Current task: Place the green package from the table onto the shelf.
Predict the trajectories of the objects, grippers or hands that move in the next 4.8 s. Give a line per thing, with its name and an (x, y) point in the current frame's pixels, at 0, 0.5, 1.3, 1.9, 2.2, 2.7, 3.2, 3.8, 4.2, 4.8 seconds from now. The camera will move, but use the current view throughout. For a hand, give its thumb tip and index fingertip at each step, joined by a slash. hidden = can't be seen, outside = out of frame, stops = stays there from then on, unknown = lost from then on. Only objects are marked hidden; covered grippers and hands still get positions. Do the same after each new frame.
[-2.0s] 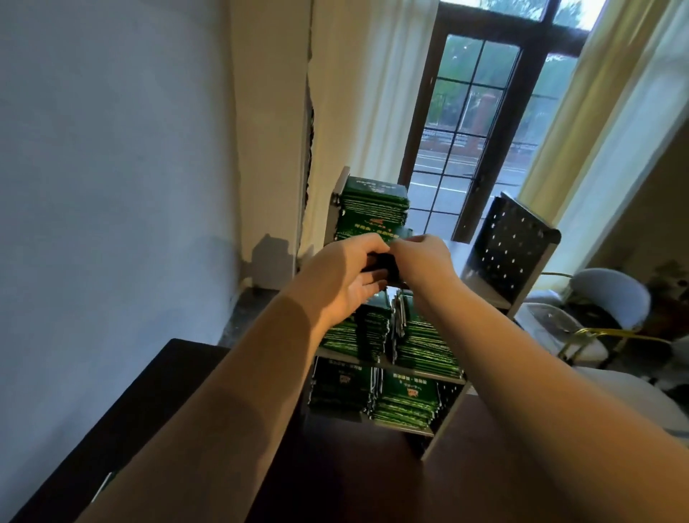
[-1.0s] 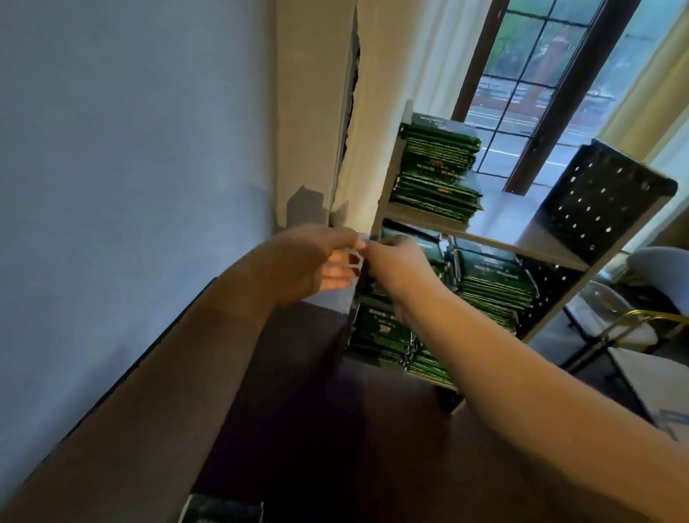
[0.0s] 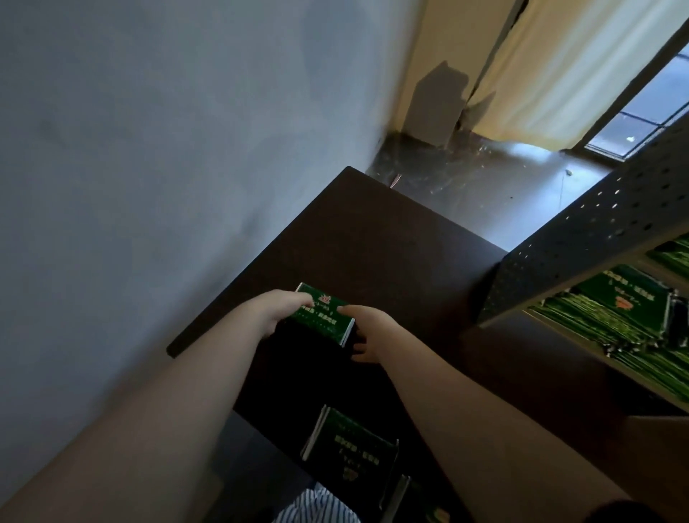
stack of green packets: (324, 315) (329, 316) (624, 180) outside outside outside outside outside stops
left hand: (313, 304)/(302, 309) (316, 313)/(316, 314) (596, 140)/(595, 145) unknown
right hand: (334, 314)/(356, 323) (333, 327)/(350, 323) outside/(682, 188) unknown

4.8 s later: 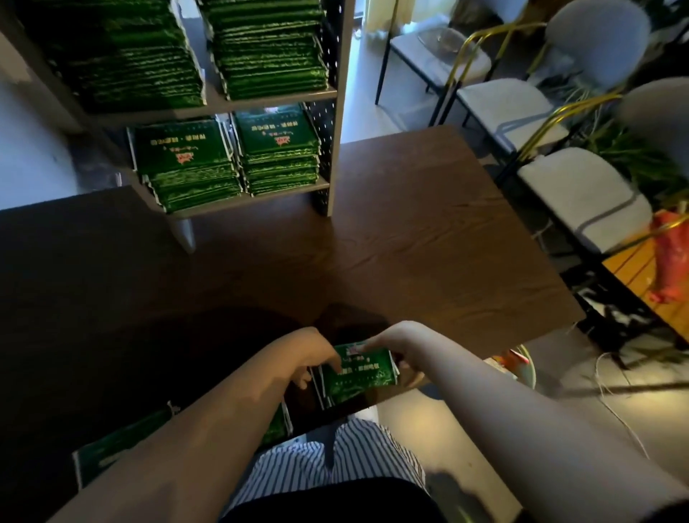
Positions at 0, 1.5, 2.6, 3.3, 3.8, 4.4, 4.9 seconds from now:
stack of green packets: (356, 374) (260, 99) outside outside outside outside outside
left hand: (342, 370)/(321, 346) (258, 126)/(267, 107) outside unknown
right hand: (353, 357)/(382, 363) (304, 105)/(304, 123) outside unknown

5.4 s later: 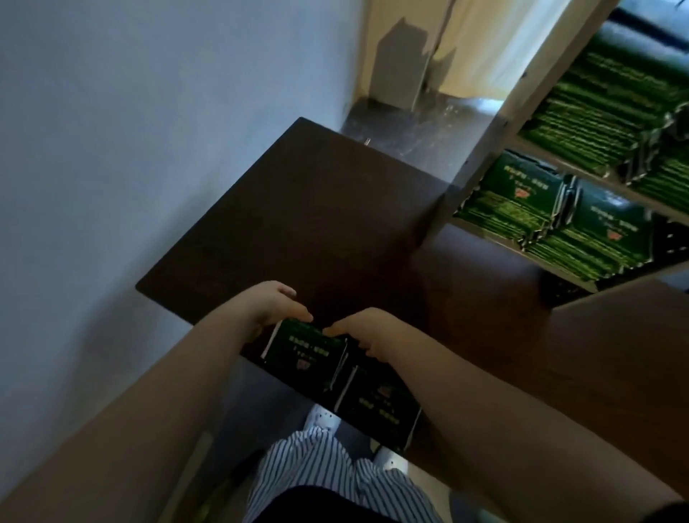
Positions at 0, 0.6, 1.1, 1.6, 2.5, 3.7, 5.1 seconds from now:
stack of green packets: (305, 355) (308, 346) (343, 292) (496, 195) outside outside outside
left hand: (311, 320)/(299, 298) (296, 350)/(293, 346) (336, 294)/(333, 291) (484, 165)/(488, 174) outside outside outside
right hand: (326, 334)/(350, 331) (306, 349)/(334, 331) (348, 296)/(353, 287) (533, 188)/(505, 183) unknown

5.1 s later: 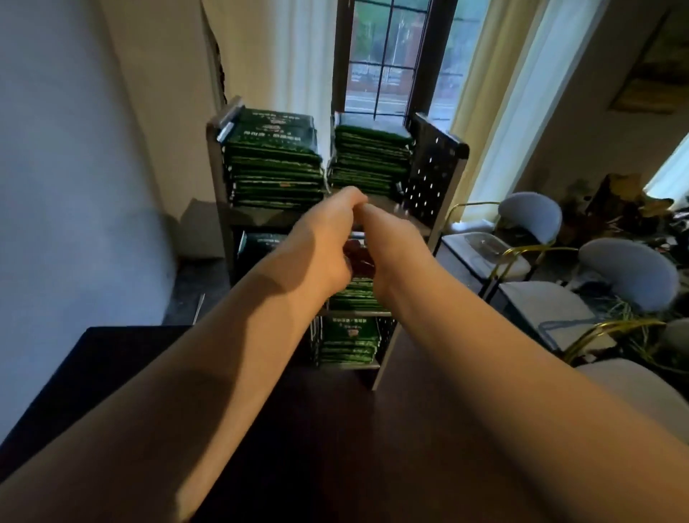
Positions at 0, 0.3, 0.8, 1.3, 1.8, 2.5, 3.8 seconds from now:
stack of green packets: outside outside outside outside (260, 493) (317, 309) (382, 203)
left hand: (369, 206)/(369, 220) (317, 330)/(314, 339) outside outside (248, 497)/(239, 492) (295, 317)/(302, 297) (358, 193)/(349, 210)
right hand: (344, 213)/(341, 222) (287, 338)/(289, 346) outside outside (266, 499)/(275, 486) (333, 298)/(328, 298) (408, 206)/(402, 210)

